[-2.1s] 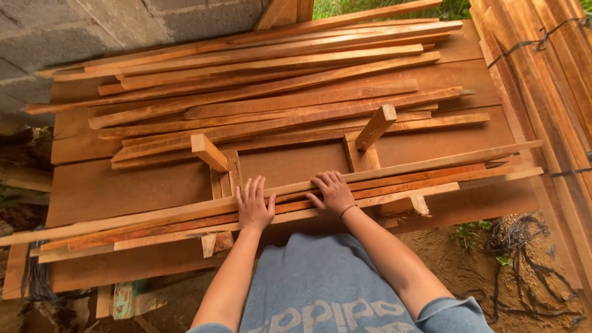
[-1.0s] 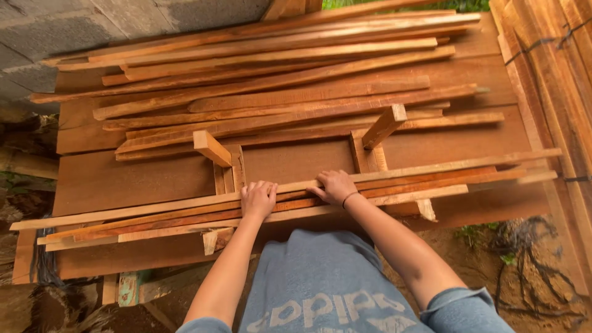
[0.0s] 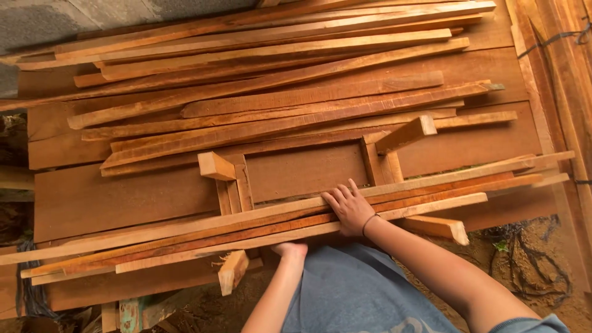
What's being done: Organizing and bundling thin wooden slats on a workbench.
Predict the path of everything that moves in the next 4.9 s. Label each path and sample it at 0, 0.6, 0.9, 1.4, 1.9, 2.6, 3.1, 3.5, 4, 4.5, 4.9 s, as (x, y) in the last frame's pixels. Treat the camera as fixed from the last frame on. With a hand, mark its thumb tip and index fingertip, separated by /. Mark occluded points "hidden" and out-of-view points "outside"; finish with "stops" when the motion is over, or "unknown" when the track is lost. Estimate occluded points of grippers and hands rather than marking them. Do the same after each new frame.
short pale wooden slat: (303, 233) (299, 201) (300, 199) (305, 206) (299, 205) (303, 222) (304, 227) stops
long pale wooden slat: hidden hidden hidden (320, 212) (320, 212) (320, 212) (320, 212) (320, 212) (315, 217) (323, 227) (316, 227)
longest pale wooden slat: (287, 208) (278, 174) (295, 176) (314, 203) stops
reddish-orange wooden slat: (291, 225) (288, 191) (293, 192) (313, 199) stops
left hand: (265, 215)/(277, 204) (260, 204)/(274, 195) (260, 200)/(274, 192) (282, 219)/(274, 205) (274, 216)/(261, 202) (281, 226)/(273, 219) (274, 216)/(271, 204) (276, 216)/(266, 200) (282, 214)/(264, 197) (282, 216)/(270, 213) (279, 213)/(270, 217)
right hand: (345, 228)/(327, 193) (335, 203)/(315, 162) (325, 205)/(313, 162) (340, 218)/(344, 192) (336, 213)/(344, 189) (339, 223)/(345, 210) (337, 214)/(342, 197) (332, 206)/(348, 183) (336, 206)/(346, 188) (337, 213)/(345, 202) (333, 224)/(343, 205)

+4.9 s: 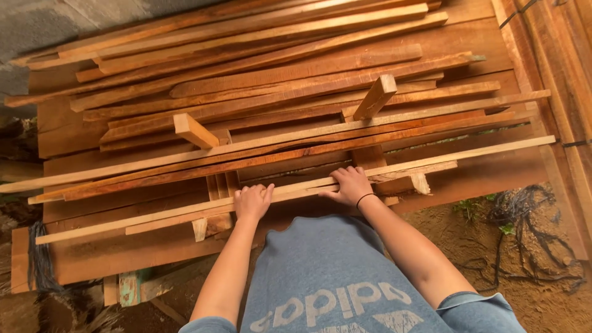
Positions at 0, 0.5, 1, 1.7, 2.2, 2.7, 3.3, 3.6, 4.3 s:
longest pale wooden slat: (278, 139) (278, 139) (280, 136) (287, 135) (287, 176) (292, 177) stops
left hand: (271, 186)/(265, 193) (269, 178)/(266, 174) (266, 153)/(259, 150) (269, 150)/(259, 149) (278, 182)/(268, 179) (274, 177)/(264, 180) (273, 178)/(265, 179) (275, 181)/(265, 178) (275, 176)/(265, 176)
right hand: (322, 193)/(332, 176) (325, 168)/(330, 159) (319, 141)/(324, 136) (329, 144)/(336, 135) (331, 171)/(335, 162) (330, 169)/(337, 167) (330, 170)/(336, 162) (331, 174)/(338, 162) (323, 169)/(335, 163)

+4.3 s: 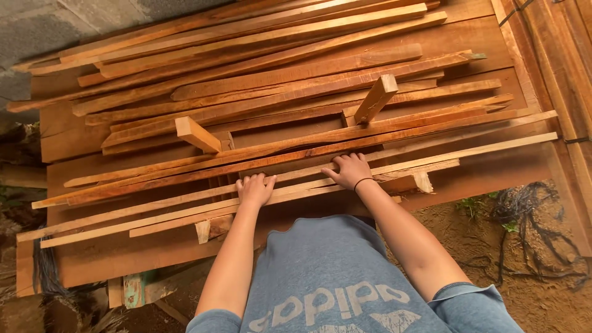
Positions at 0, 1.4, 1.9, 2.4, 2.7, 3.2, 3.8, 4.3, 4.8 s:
pale yellowish wooden slat: hidden (284, 163) (284, 163) (287, 167) (290, 175) (286, 178) (286, 175) (289, 178) (294, 183)
left hand: (274, 176)/(264, 177) (262, 164)/(255, 145) (272, 167)/(251, 147) (276, 181)/(262, 168) (270, 180)/(260, 172) (271, 175)/(265, 181) (275, 179)/(267, 171) (272, 179)/(267, 180) (268, 169)/(260, 153)
right hand: (323, 170)/(334, 164) (337, 149)/(340, 127) (311, 186)/(317, 159) (312, 175)/(320, 159) (320, 168)/(331, 159) (316, 171)/(330, 167) (320, 171)/(327, 161) (318, 176)/(329, 165) (321, 160)/(324, 142)

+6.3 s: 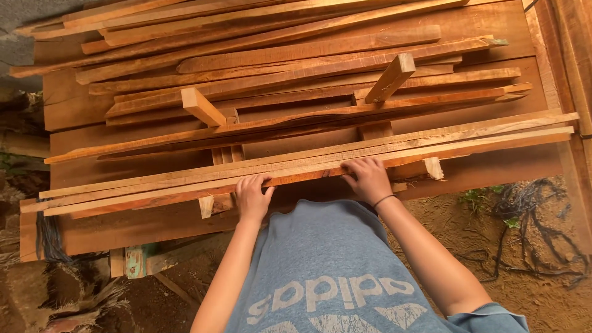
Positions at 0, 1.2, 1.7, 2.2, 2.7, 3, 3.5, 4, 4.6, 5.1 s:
brown slat with pointed end: (305, 132) (305, 132) (305, 132) (305, 132) (305, 132) (305, 132) (307, 145) (308, 149) (302, 154) (305, 174)
left hand: (273, 189)/(270, 178) (270, 193)/(267, 180) (276, 197)/(273, 184) (275, 197)/(277, 184) (280, 156)/(276, 150) (283, 162)/(267, 147) (283, 160)/(268, 148) (279, 159)/(268, 152) (276, 159)/(270, 157) (278, 172)/(275, 174)
right hand: (343, 177)/(343, 165) (344, 178)/(344, 168) (351, 184)/(346, 170) (344, 185)/(341, 174) (333, 149)/(338, 138) (326, 155)/(337, 134) (326, 155)/(338, 137) (327, 153)/(340, 139) (327, 152)/(337, 141) (330, 175)/(338, 164)

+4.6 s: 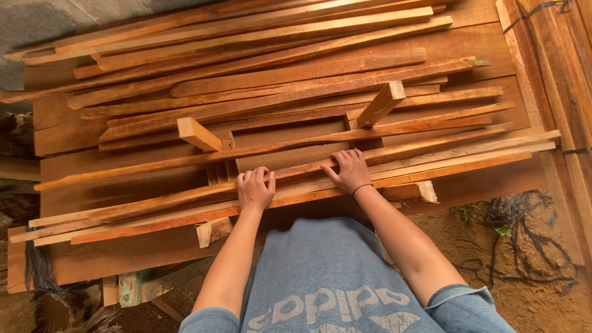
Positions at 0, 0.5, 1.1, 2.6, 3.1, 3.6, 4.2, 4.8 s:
brown slat with pointed end: (298, 171) (301, 192) (303, 184) stops
dark slat with orange ends: (278, 149) (278, 149) (278, 149) (282, 177) (274, 157) stops
long warped golden slat: (291, 143) (291, 143) (291, 143) (291, 143) (291, 143) (291, 143) (304, 145) (290, 172)
left hand: (272, 175)/(266, 173) (274, 189)/(271, 191) (271, 171)/(266, 178) (269, 169)/(265, 176) (273, 170)/(266, 183) (272, 173)/(267, 168) (278, 175)/(258, 154) (274, 174)/(265, 166)
right hand: (323, 167)/(332, 156) (326, 191)/(334, 180) (329, 161)/(333, 150) (325, 169)/(332, 162) (328, 168)/(337, 171) (312, 150)/(321, 127) (309, 152)/(309, 142) (314, 172)/(314, 161)

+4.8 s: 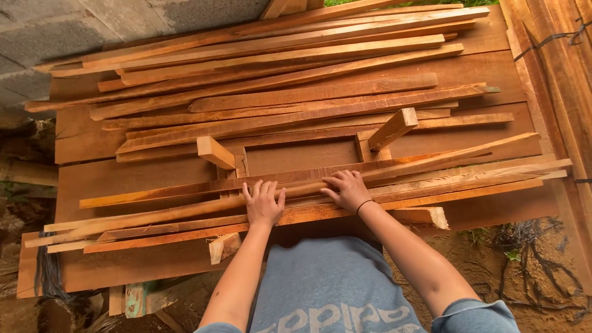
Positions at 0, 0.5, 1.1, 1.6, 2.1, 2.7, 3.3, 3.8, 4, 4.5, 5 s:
long warped golden slat: (301, 190) (307, 196) (309, 191) (309, 187) (314, 184) (305, 194) (309, 192) stops
left hand: (285, 191)/(276, 183) (283, 193)/(280, 194) (284, 196)/(283, 190) (296, 200)/(280, 183) (292, 200)/(278, 182) (297, 206)/(283, 192) (294, 198)/(281, 193) (291, 199)/(286, 187) (290, 195)/(287, 188) (291, 198)/(281, 183) (294, 200)/(270, 182)
right hand: (324, 191)/(325, 180) (319, 205)/(327, 190) (317, 205)/(325, 184) (317, 192)/(324, 180) (316, 193)/(317, 177) (314, 202)/(316, 192) (315, 202)/(320, 190) (318, 198)/(320, 185) (318, 193)/(318, 184) (319, 192)/(319, 182) (316, 196)/(318, 186)

